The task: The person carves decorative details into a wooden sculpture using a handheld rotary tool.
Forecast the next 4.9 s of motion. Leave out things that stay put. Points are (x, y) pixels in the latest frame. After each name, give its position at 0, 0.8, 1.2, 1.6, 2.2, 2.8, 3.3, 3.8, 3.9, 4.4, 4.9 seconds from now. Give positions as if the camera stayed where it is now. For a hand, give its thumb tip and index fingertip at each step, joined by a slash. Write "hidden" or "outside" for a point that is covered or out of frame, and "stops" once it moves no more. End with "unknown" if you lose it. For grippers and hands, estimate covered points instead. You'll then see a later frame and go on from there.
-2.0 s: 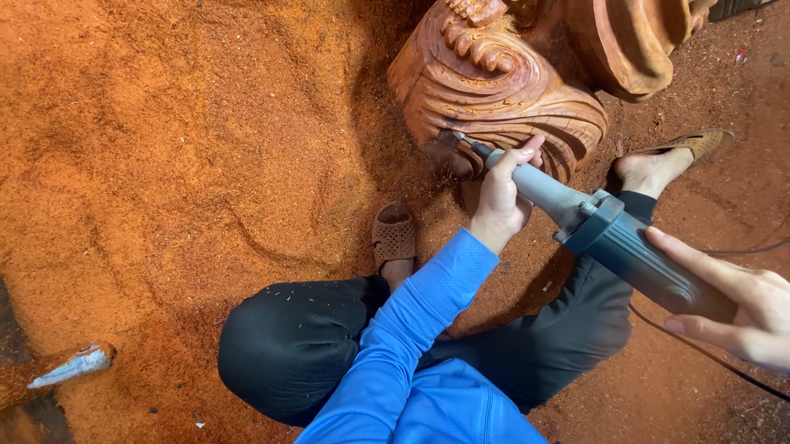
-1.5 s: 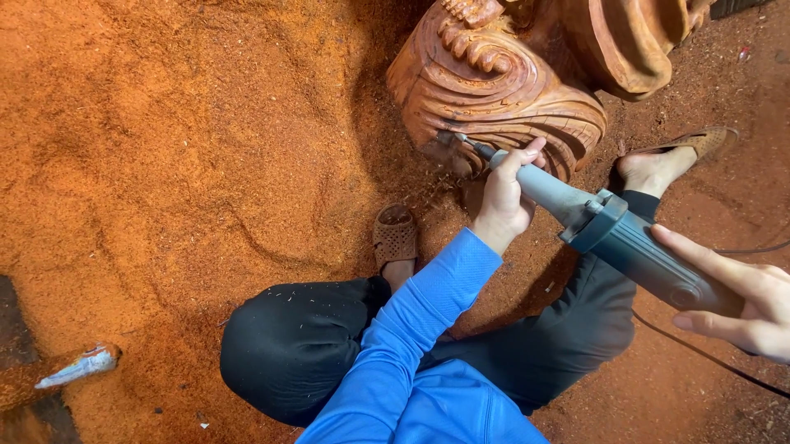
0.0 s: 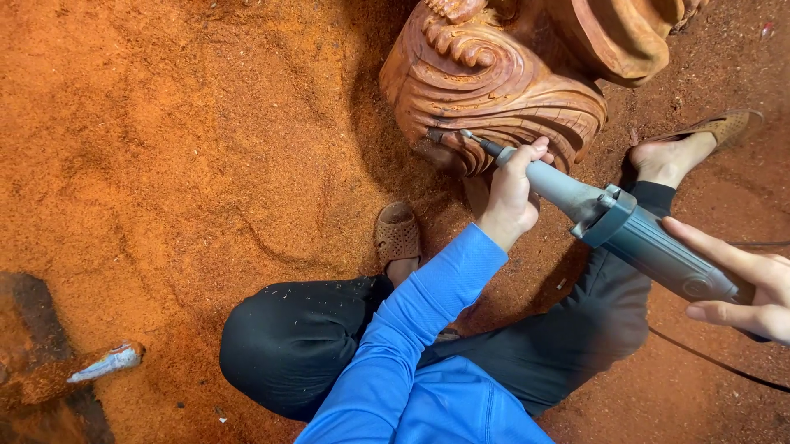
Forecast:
teal and grey rotary tool: (609, 220) (512, 275) (503, 270) (497, 263) (483, 263) (465, 258) (436, 262) (467, 267) stops
left hand: (537, 150)/(547, 139) (539, 200)/(528, 188) (527, 187)/(512, 187) (513, 182)/(505, 180) (494, 180)/(492, 166) (471, 177)/(482, 165) (436, 188)/(451, 170) (481, 190)/(486, 171) (478, 190)/(485, 171) (490, 198)/(492, 175) (496, 193)/(491, 175)
right hand: (703, 317)/(667, 221) (499, 370)/(539, 310) (496, 365)/(529, 298) (496, 362)/(525, 293) (482, 360)/(516, 291) (467, 353)/(498, 286) (441, 356)/(467, 291) (458, 357)/(495, 297) stops

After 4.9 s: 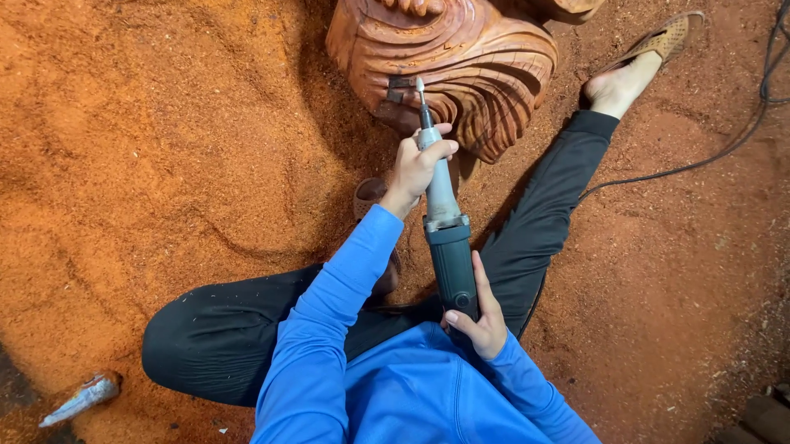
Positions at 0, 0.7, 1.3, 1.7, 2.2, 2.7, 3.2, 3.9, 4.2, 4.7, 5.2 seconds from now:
teal and grey rotary tool: (446, 226) (446, 226) (440, 224) (456, 227) (455, 225) (476, 229) (473, 223) (481, 222) (476, 221) (493, 220) (481, 222)
left hand: (459, 146)/(453, 130) (457, 146)/(451, 129) (443, 147)/(446, 130) (463, 145)/(451, 138) (450, 144)/(452, 131) (485, 143)/(474, 129) (471, 137)/(455, 118) (480, 134)/(462, 118) (469, 134)/(451, 115) (494, 133)/(481, 131) (472, 135)/(451, 115)
right hand: (445, 314)/(476, 251) (446, 313)/(476, 251) (446, 310)/(471, 248) (459, 321)/(485, 255) (467, 320)/(488, 251) (481, 321)/(505, 256) (488, 320)/(505, 249) (497, 320)/(512, 249) (500, 318)/(511, 247) (509, 316)/(524, 246) (511, 320)/(516, 248)

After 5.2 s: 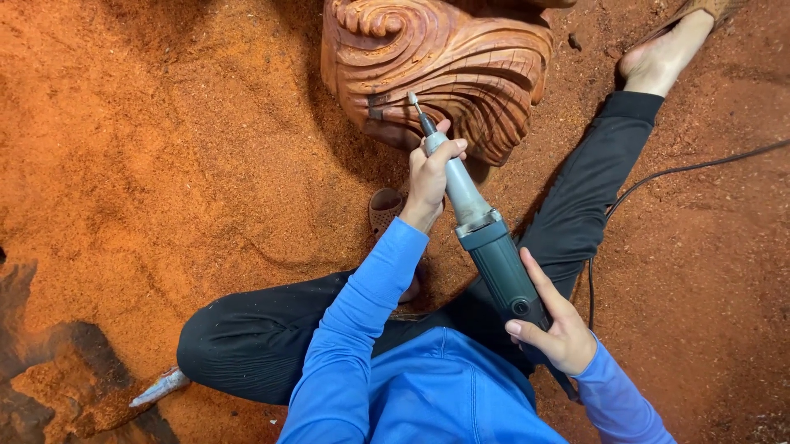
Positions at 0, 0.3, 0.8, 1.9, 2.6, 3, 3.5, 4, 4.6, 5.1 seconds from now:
teal and grey rotary tool: (480, 229) (489, 227) (507, 224) (501, 216) (521, 212) (529, 210) (527, 206) (536, 205) (552, 210) (551, 219)
left hand: (460, 143)/(450, 122) (469, 139)/(458, 120) (497, 134)/(489, 121) (471, 131)/(476, 120) (485, 126)/(490, 123) (496, 123)/(500, 128) (483, 125)/(489, 113) (494, 120)/(503, 115) (521, 120)/(525, 122) (533, 132)/(530, 135)
right hand: (515, 331)/(523, 255) (518, 328)/(530, 252) (526, 325)/(544, 250) (544, 319)/(548, 239) (567, 314)/(571, 229) (571, 315)/(580, 229) (581, 307)/(578, 224) (585, 308)/(586, 224) (594, 315)/(602, 230) (579, 324)/(596, 245)

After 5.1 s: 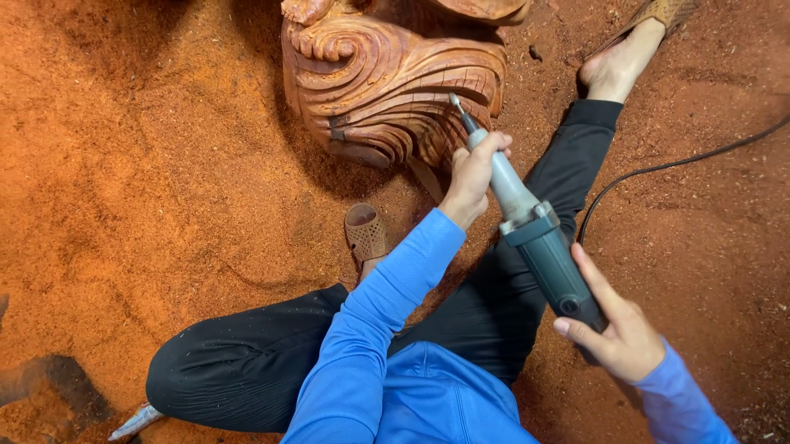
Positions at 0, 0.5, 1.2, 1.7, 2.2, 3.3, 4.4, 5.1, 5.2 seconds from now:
teal and grey rotary tool: (530, 224) (464, 248) (459, 226) (468, 225) stops
left hand: (506, 140)/(505, 141) (462, 171)/(454, 149) (434, 148)/(428, 128) (441, 143)/(436, 126) (456, 138)/(448, 122) (463, 137)/(456, 141) (474, 135)/(467, 140) (482, 137)/(462, 135) (477, 137)/(459, 138)
right hand: (562, 329)/(576, 248) (473, 328)/(494, 270) (487, 313)/(499, 245) (494, 317)/(509, 245) (498, 313)/(517, 244) (493, 309)/(514, 242) (487, 310)/(511, 245) (475, 309)/(504, 249) (472, 305)/(502, 244)

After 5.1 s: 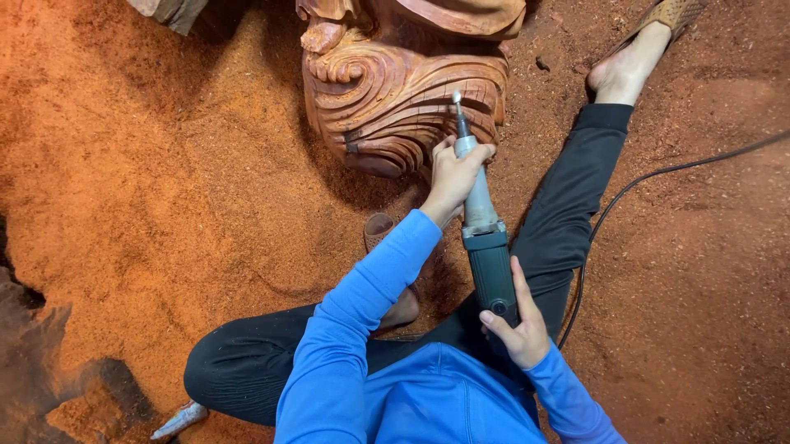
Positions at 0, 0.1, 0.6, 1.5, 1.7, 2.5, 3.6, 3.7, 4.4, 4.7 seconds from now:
left hand: (488, 149)/(470, 149) (483, 149)/(467, 152) (477, 151)/(466, 156) (475, 160)/(486, 143) (465, 158)/(475, 144) (496, 158)/(498, 159) (489, 160)/(492, 149) (494, 160)/(496, 148) (506, 163)/(504, 163) (492, 159)/(487, 156)
right hand: (487, 318)/(516, 258) (484, 313)/(513, 253) (481, 312)/(508, 249) (492, 322)/(511, 259) (488, 319)/(504, 255) (488, 318)/(513, 259) (470, 309)/(501, 256) stops

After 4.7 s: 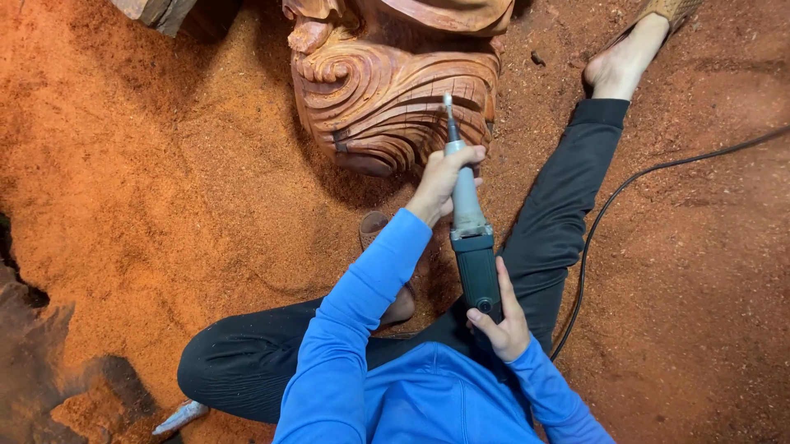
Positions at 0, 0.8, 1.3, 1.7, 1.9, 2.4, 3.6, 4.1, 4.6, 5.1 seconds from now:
teal and grey rotary tool: (470, 236) (473, 231) (483, 234) (478, 237) (475, 230) (480, 231) (473, 237) (487, 239) (497, 239) (465, 251)
left hand: (486, 154)/(482, 152) (486, 149)/(482, 150) (502, 154)/(494, 157) (498, 159)/(496, 153) (487, 150)/(489, 142) (499, 152)/(500, 144) (480, 157)/(487, 159) (503, 163)/(509, 149) (517, 163)/(521, 149) (480, 176)/(475, 179)
right hand: (469, 311)/(500, 257) (469, 304)/(500, 251) (475, 305)/(506, 255) (469, 314)/(503, 261) (471, 306)/(503, 253) (473, 305)/(507, 253) (473, 312)/(500, 255) (482, 311)/(512, 258) (488, 312)/(519, 263) (460, 326)/(490, 269)

